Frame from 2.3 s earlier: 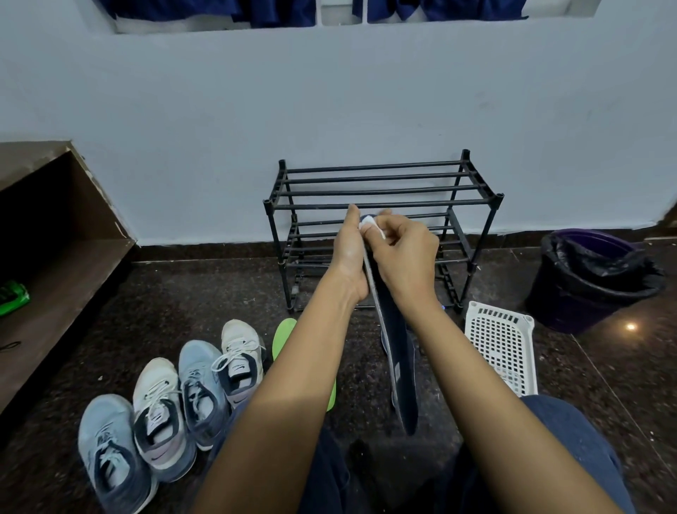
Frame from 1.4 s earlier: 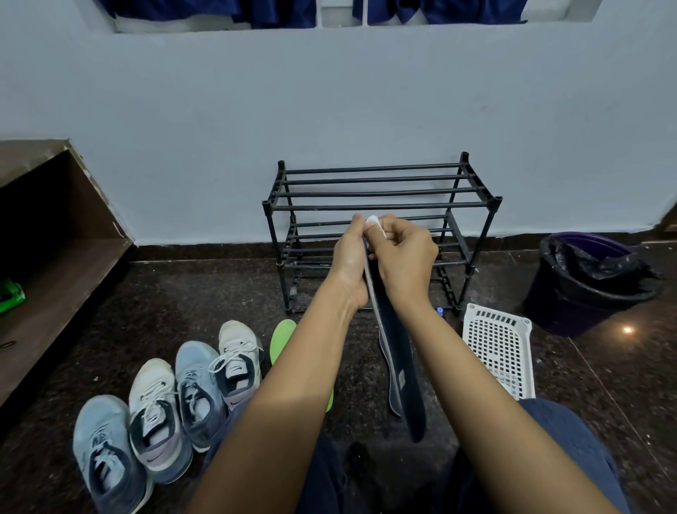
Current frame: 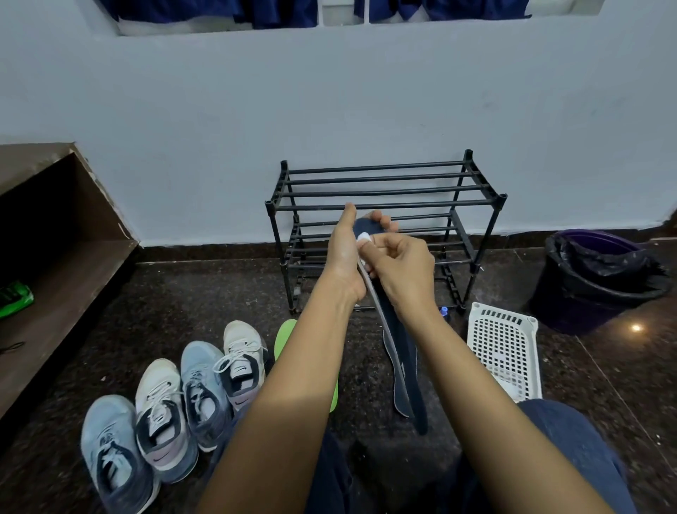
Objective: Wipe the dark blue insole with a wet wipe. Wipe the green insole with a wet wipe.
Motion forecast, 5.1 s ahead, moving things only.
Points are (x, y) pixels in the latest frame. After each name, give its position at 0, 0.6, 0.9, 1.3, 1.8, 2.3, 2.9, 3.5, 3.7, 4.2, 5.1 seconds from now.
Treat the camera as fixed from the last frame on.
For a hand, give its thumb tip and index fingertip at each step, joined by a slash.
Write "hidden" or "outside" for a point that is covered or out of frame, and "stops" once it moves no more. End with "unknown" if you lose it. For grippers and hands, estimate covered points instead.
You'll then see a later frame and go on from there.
dark blue insole: (394, 326) (382, 310) (396, 302) (374, 286) (373, 328) (367, 371) (354, 358) (353, 375) stops
green insole: (334, 394) (334, 394) (334, 394) (334, 394) (334, 394) (334, 394) (334, 394) (300, 311) (300, 313) (286, 266) (323, 194)
white wet wipe: (364, 240) (368, 233) (401, 253) (379, 260) (372, 305) (373, 353) (343, 363) (327, 370) (324, 376) (334, 341) (354, 227)
left hand: (350, 205)/(379, 222) (348, 217)/(377, 224) (327, 205)/(351, 207) (326, 192)/(348, 193) (305, 250)/(325, 253) (312, 310)/(322, 310) (308, 326)/(315, 326) (301, 329)/(309, 329) (302, 328)/(308, 328) (298, 298)/(304, 298) (310, 211)/(360, 219)
right hand: (362, 238)/(359, 249) (372, 226)/(370, 223) (399, 247)/(403, 250) (376, 258)/(375, 261) (372, 298)/(373, 309) (372, 352)/(373, 358) (346, 358)/(352, 363) (328, 368)/(332, 373) (322, 373)/(325, 380) (333, 341)/(337, 347) (350, 218)/(357, 230)

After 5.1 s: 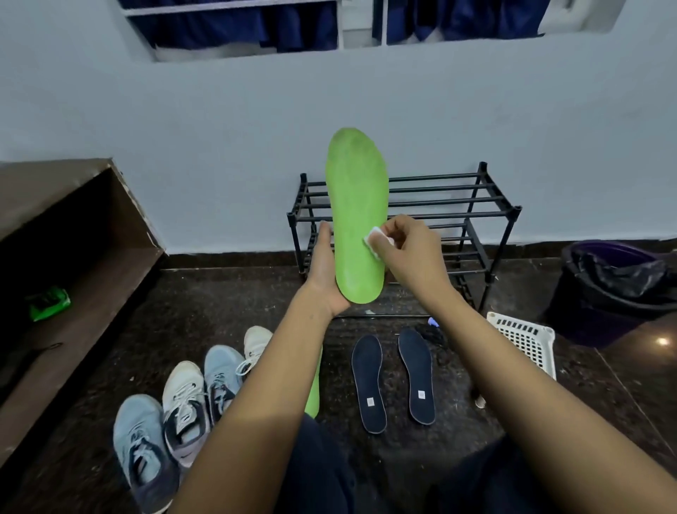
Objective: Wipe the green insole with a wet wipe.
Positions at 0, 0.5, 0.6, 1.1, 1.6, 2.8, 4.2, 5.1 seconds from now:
green insole: (358, 215) (337, 213) (331, 209) (317, 206) (303, 206) (318, 202) (306, 203) (317, 212)
white wet wipe: (376, 240) (424, 200) (401, 210) (334, 263) (320, 268) (324, 259) (333, 292) (335, 270)
left hand: (334, 224)/(382, 232) (327, 213)/(372, 221) (315, 209)/(366, 218) (299, 205)/(355, 222) (289, 215)/(347, 236) (308, 208)/(363, 231) (316, 213)/(348, 232) (335, 217)/(366, 234)
right hand: (372, 232)/(379, 243) (421, 188)/(425, 199) (401, 200)/(406, 206) (338, 272)/(325, 266) (318, 278)/(314, 271) (329, 273)/(321, 266) (335, 290)/(324, 287) (341, 272)/(330, 264)

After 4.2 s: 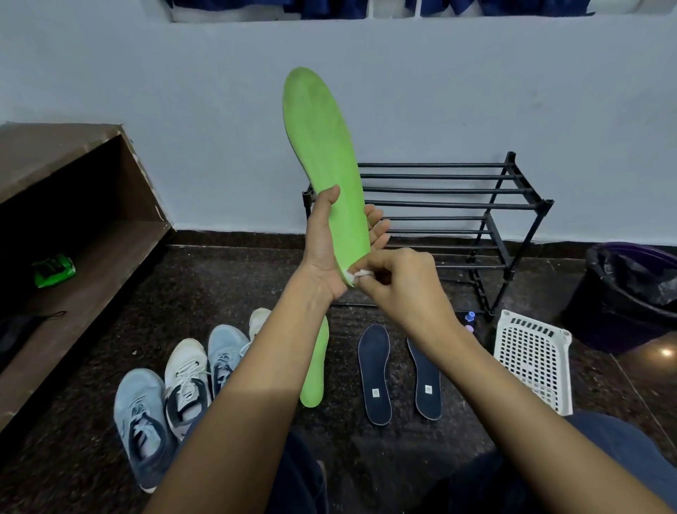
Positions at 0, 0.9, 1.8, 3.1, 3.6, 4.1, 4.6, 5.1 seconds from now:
green insole: (332, 176) (344, 187) (324, 188) (340, 188) (331, 186) (328, 189) (338, 197) (350, 203)
white wet wipe: (357, 276) (361, 252) (361, 267) (372, 255) (363, 276) (351, 285) (355, 283) (358, 256)
left hand: (344, 187)/(377, 212) (364, 193)/(396, 214) (341, 188)/(372, 206) (360, 196)/(391, 215) (338, 183)/(378, 202) (329, 183)/(373, 204) (346, 186)/(384, 209) (348, 185)/(395, 218)
right hand: (359, 273)/(347, 270) (368, 254)/(356, 244) (366, 267)/(355, 261) (377, 253)/(368, 253) (360, 278)/(353, 271) (350, 285)/(341, 280) (352, 283)/(343, 278) (364, 257)/(354, 251)

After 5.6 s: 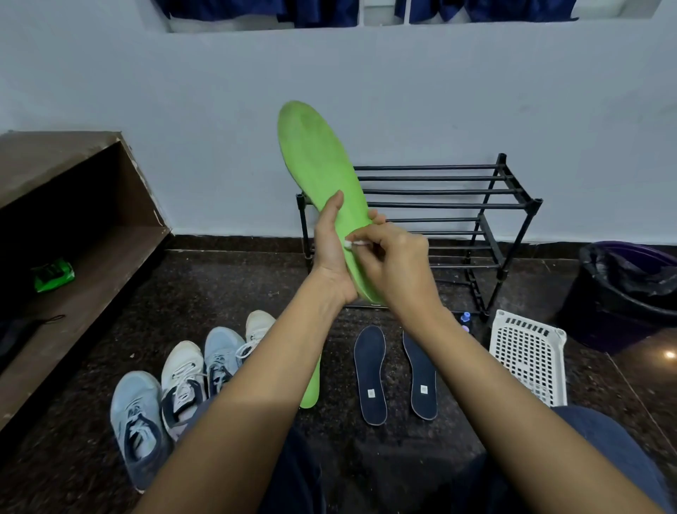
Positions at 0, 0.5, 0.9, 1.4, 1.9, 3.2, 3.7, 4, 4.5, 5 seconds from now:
green insole: (336, 198) (317, 182) (304, 172) (323, 187) (307, 184) (305, 183) (339, 201) (302, 183) (323, 189) (294, 188)
white wet wipe: (353, 244) (348, 261) (355, 278) (349, 254) (333, 281) (347, 274) (348, 245) (328, 275) (346, 232) (340, 257)
left hand: (346, 190)/(376, 216) (326, 181)/(361, 202) (314, 177)/(347, 195) (342, 183)/(370, 208) (312, 176)/(349, 195) (310, 178)/(347, 198) (346, 187)/(380, 215) (310, 173)/(350, 187) (347, 181)/(368, 205) (300, 171)/(337, 184)
right hand: (358, 247)/(349, 239) (350, 260)/(339, 255) (356, 275)/(344, 272) (352, 255)/(345, 248) (335, 279)/(324, 278) (349, 273)/(339, 271) (354, 247)/(345, 240) (325, 277)/(319, 273) (356, 236)/(348, 231) (342, 256)/(331, 252)

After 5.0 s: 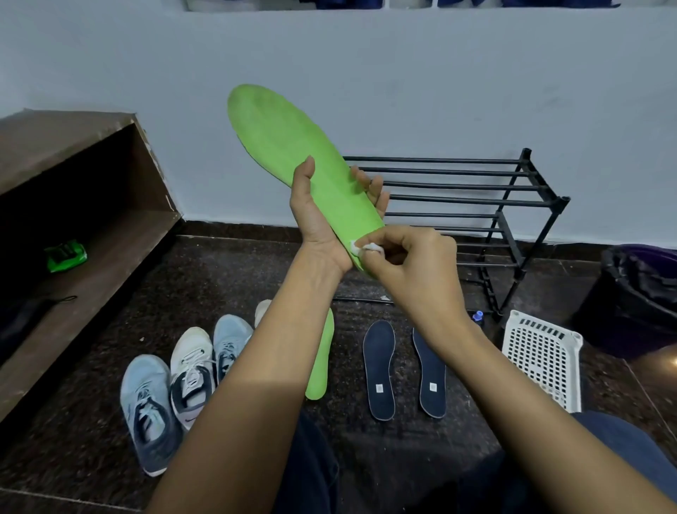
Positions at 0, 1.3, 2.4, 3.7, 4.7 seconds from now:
green insole: (319, 175) (325, 166) (348, 188) (336, 186) (345, 186)
white wet wipe: (365, 249) (382, 247) (378, 242) (386, 280) (377, 253)
left hand: (327, 157)/(364, 172) (336, 155)/(373, 170) (368, 181)/(389, 207) (342, 176)/(373, 193) (354, 171)/(385, 197)
right hand: (367, 248)/(355, 244) (385, 247)/(373, 246) (378, 246)/(367, 237) (382, 280)/(375, 282) (381, 256)/(371, 251)

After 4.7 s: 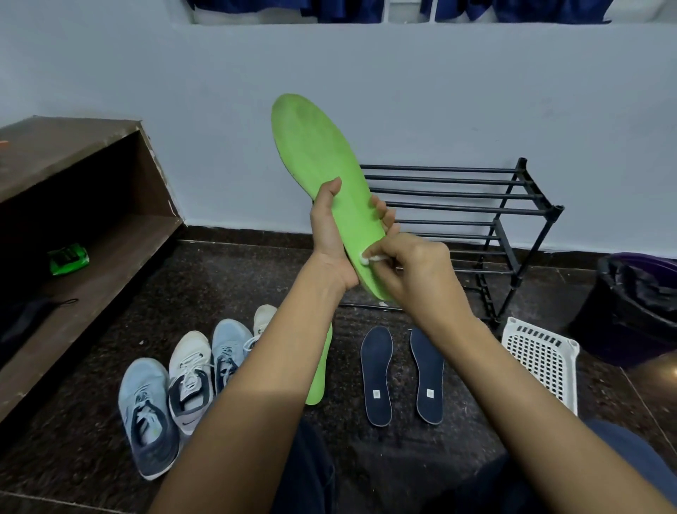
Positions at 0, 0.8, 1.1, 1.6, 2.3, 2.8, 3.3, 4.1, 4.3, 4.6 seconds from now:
green insole: (341, 194) (332, 185) (340, 194) (339, 187) (353, 187) (355, 196) (333, 193) (362, 198) (368, 195) (342, 189)
white wet wipe: (371, 259) (384, 245) (380, 236) (374, 243) (385, 233) (377, 229) (360, 247) (375, 237) (384, 231) (366, 248)
left hand: (350, 180)/(379, 204) (349, 180)/(377, 200) (357, 183)/(383, 206) (360, 177)/(387, 198) (379, 179)/(396, 199) (376, 185)/(392, 208) (356, 179)/(376, 198) (380, 188)/(400, 213) (391, 187)/(402, 213) (353, 169)/(385, 196)
right hand: (376, 261)/(366, 256) (388, 245)/(381, 240) (385, 237)/(377, 233) (374, 245)/(366, 238) (389, 235)/(378, 227) (381, 229)/(371, 222) (362, 247)/(353, 238) (380, 238)/(369, 229) (390, 231)/(380, 223) (368, 250)/(357, 241)

